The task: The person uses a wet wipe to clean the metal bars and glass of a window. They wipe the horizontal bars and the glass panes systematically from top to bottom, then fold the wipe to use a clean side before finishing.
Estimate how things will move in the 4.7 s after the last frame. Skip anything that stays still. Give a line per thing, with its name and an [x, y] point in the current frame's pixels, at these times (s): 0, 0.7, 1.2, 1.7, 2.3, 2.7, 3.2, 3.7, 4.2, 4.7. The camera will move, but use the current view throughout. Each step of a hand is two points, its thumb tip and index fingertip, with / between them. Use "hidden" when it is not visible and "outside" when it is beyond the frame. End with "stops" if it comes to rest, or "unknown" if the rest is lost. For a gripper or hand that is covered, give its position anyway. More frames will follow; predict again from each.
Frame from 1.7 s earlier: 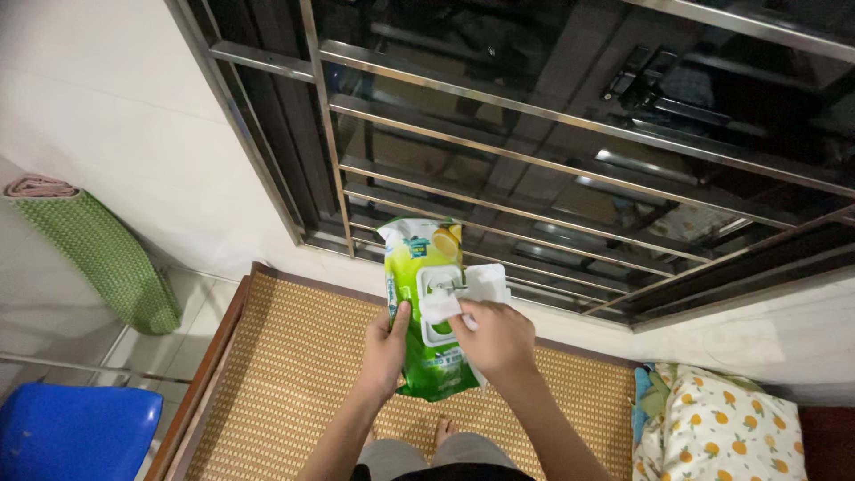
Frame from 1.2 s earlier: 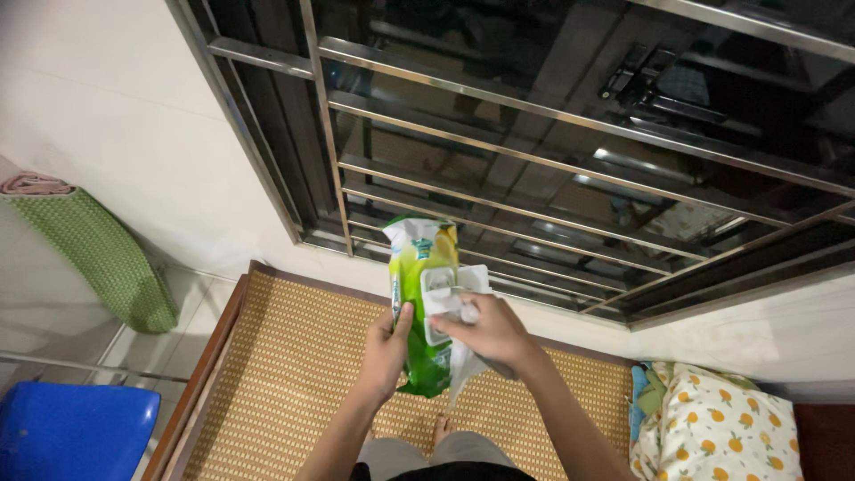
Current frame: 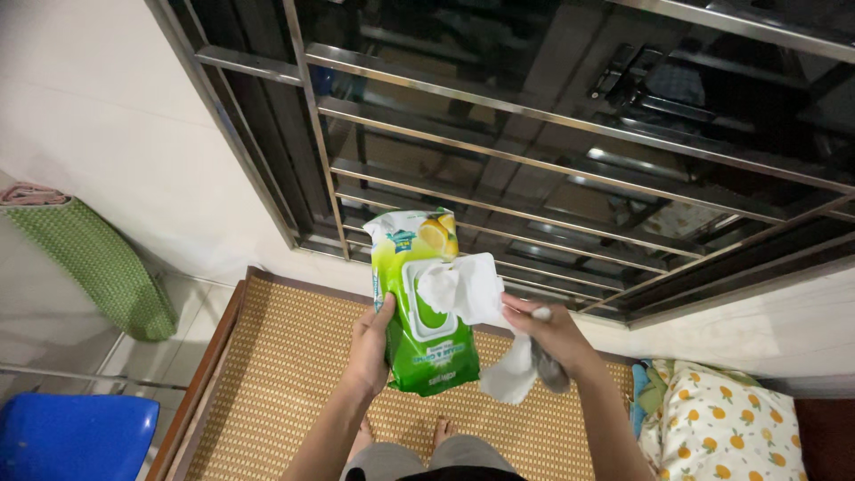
green wet wipe pack: [423, 302] [433, 303] [425, 324] [369, 348] [327, 361] stops
clean white wet wipe: [513, 366] [476, 372] [492, 393] [430, 405] [424, 359] [434, 321] [462, 294] [474, 293] [445, 299] [442, 291]
crumpled dirty gray wipe: [550, 367] [505, 382] [518, 382] [444, 396] [461, 352] [509, 349] [518, 343] [532, 337] [524, 335] [451, 331]
left hand: [389, 297]/[409, 300] [426, 307]/[430, 301] [411, 324]/[412, 317] [363, 350]/[341, 334] [421, 364]/[411, 346] [427, 315]/[433, 302] [443, 290]/[442, 289] [449, 298]/[453, 273] [437, 284]/[429, 275] [447, 282]/[456, 271]
right hand: [505, 314]/[502, 297] [446, 333]/[435, 310] [453, 339]/[469, 331] [393, 366]/[398, 358] [421, 311]/[422, 314] [478, 295]/[461, 298] [495, 296]/[488, 280] [504, 297]/[510, 279] [528, 275]/[507, 280] [447, 301]/[466, 277]

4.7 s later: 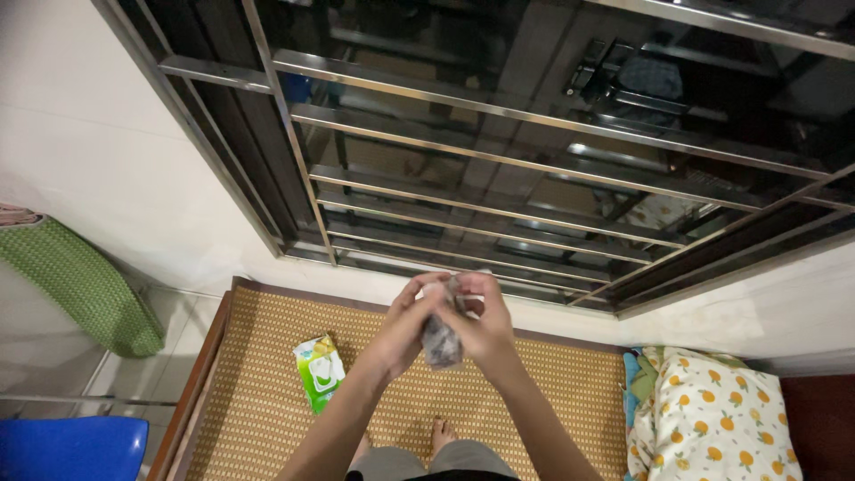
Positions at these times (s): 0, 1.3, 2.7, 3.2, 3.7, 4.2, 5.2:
clean white wet wipe: [433, 297] [542, 314] [614, 143] [669, 85] [769, 37] outside outside
crumpled dirty gray wipe: [444, 337] [479, 319] [498, 87] [487, 58] [483, 59] [488, 36] [494, 50]
left hand: [437, 288]/[446, 275] [473, 296]/[475, 278] [506, 100]/[508, 54] [494, 65]/[503, 26] [485, 64]/[505, 21] [491, 38]/outside [503, 44]/outside
right hand: [438, 307]/[456, 281] [562, 294]/[551, 286] [625, 150]/[629, 126] [712, 91]/[710, 61] [776, 49]/[816, 19] outside outside

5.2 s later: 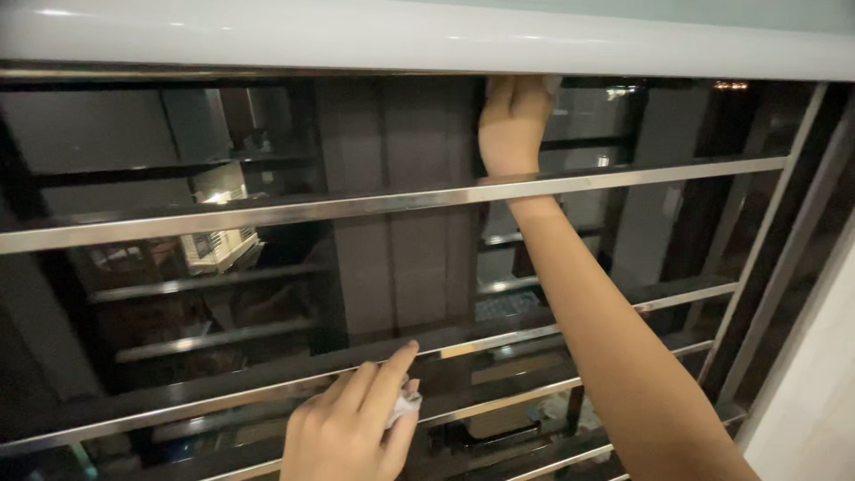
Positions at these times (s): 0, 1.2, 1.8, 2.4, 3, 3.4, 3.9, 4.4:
clean white wet wipe: [548, 86] [478, 217] [479, 123] [453, 174] [438, 245] [452, 126] [409, 268] [453, 289]
crumpled dirty gray wipe: [403, 405] [404, 417] [397, 415] [396, 412] [368, 390] [359, 388] [362, 474] outside
left hand: [411, 393]/[406, 346] [408, 399]/[404, 365] [405, 398]/[401, 364] [399, 397]/[398, 362] [365, 374]/[363, 346] [367, 370]/[359, 351] [377, 451]/[373, 431] outside/[393, 480]
right hand: [502, 69]/[495, 81] [477, 257]/[452, 216] [450, 148]/[448, 138] [441, 216]/[419, 181] [449, 276]/[404, 251] [419, 151]/[399, 102] [409, 291]/[399, 277] [470, 310]/[416, 318]

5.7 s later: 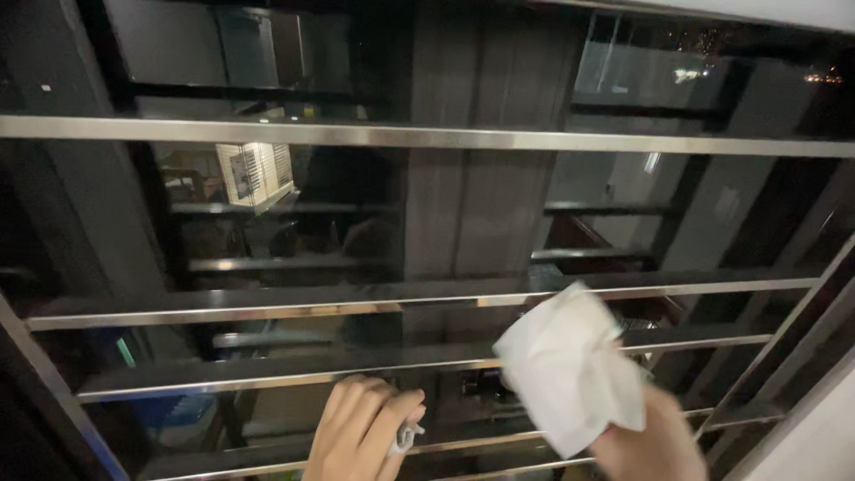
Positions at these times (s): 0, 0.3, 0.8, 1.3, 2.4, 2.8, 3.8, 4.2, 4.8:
clean white wet wipe: [568, 367] [555, 346] [638, 343] [562, 417] [484, 390] [489, 390] [505, 413] [525, 408] [523, 358]
crumpled dirty gray wipe: [405, 437] [404, 438] [406, 444] [408, 442] [419, 437] [420, 434] [423, 426] [418, 427] [414, 428]
right hand: [568, 406]/[580, 353] [597, 336]/[574, 319] [674, 328]/[675, 328] [599, 396]/[596, 398] [466, 400]/[470, 385] [488, 427]/[476, 393] [505, 388]/[509, 388] [518, 416]/[527, 402] [540, 352]/[544, 344]

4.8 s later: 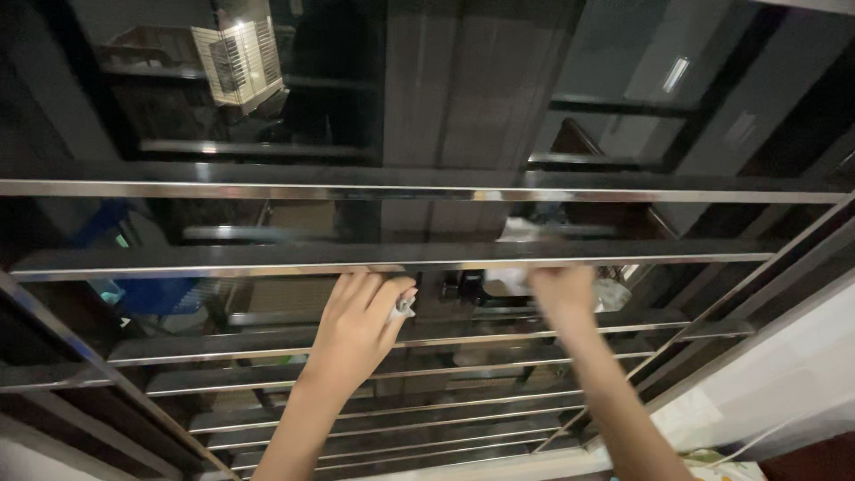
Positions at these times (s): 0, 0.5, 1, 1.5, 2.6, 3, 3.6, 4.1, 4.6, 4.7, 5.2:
clean white wet wipe: [516, 258] [523, 282] [410, 309] [581, 306] [407, 327] [444, 399] [469, 362] [441, 368] [417, 374] [418, 371] [447, 368]
crumpled dirty gray wipe: [402, 307] [395, 308] [380, 318] [369, 327] [382, 333] [377, 378] [410, 428] [406, 425] [393, 428] stops
left hand: [410, 304]/[407, 286] [400, 311]/[399, 287] [385, 317]/[384, 295] [377, 324]/[373, 302] [389, 332]/[386, 308] [387, 374]/[384, 349] [408, 423]/[414, 399] [405, 423]/[405, 407] [392, 429]/[394, 405] stops
right hand: [533, 254]/[538, 246] [527, 292]/[531, 281] [433, 321]/[420, 317] [588, 319]/[597, 301] [399, 343]/[400, 335] [471, 410]/[469, 406] [468, 366]/[480, 360] [467, 374]/[477, 371] [448, 370]/[436, 360] [461, 364]/[453, 359] [516, 350]/[507, 347]

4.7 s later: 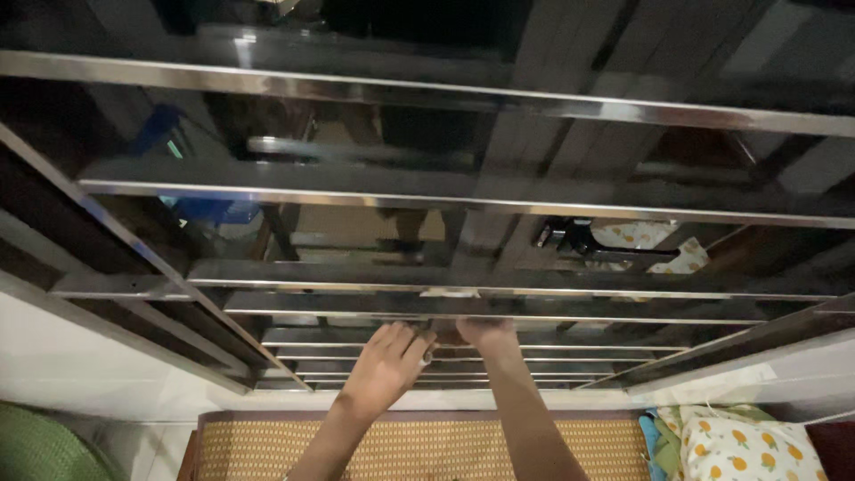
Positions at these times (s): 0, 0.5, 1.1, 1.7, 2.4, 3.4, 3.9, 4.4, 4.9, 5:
clean white wet wipe: [452, 294] [482, 296] [524, 300] [488, 318] [523, 344] [497, 342] [464, 330] [495, 353] [529, 378] [520, 397]
left hand: [425, 360]/[429, 338] [426, 357]/[428, 339] [428, 361]/[430, 340] [422, 361]/[425, 342] [420, 362]/[422, 345] [432, 395]/[434, 379] [426, 380]/[426, 363] [423, 386]/[423, 369] [427, 389]/[429, 370] [429, 398]/[432, 381]
right hand: [497, 292]/[490, 287] [560, 288]/[551, 283] [540, 294]/[537, 289] [528, 280]/[510, 276] [548, 352]/[540, 344] [502, 336]/[498, 331] [465, 354]/[466, 339] [550, 328]/[540, 329] [551, 394]/[541, 379] [544, 416]/[529, 403]

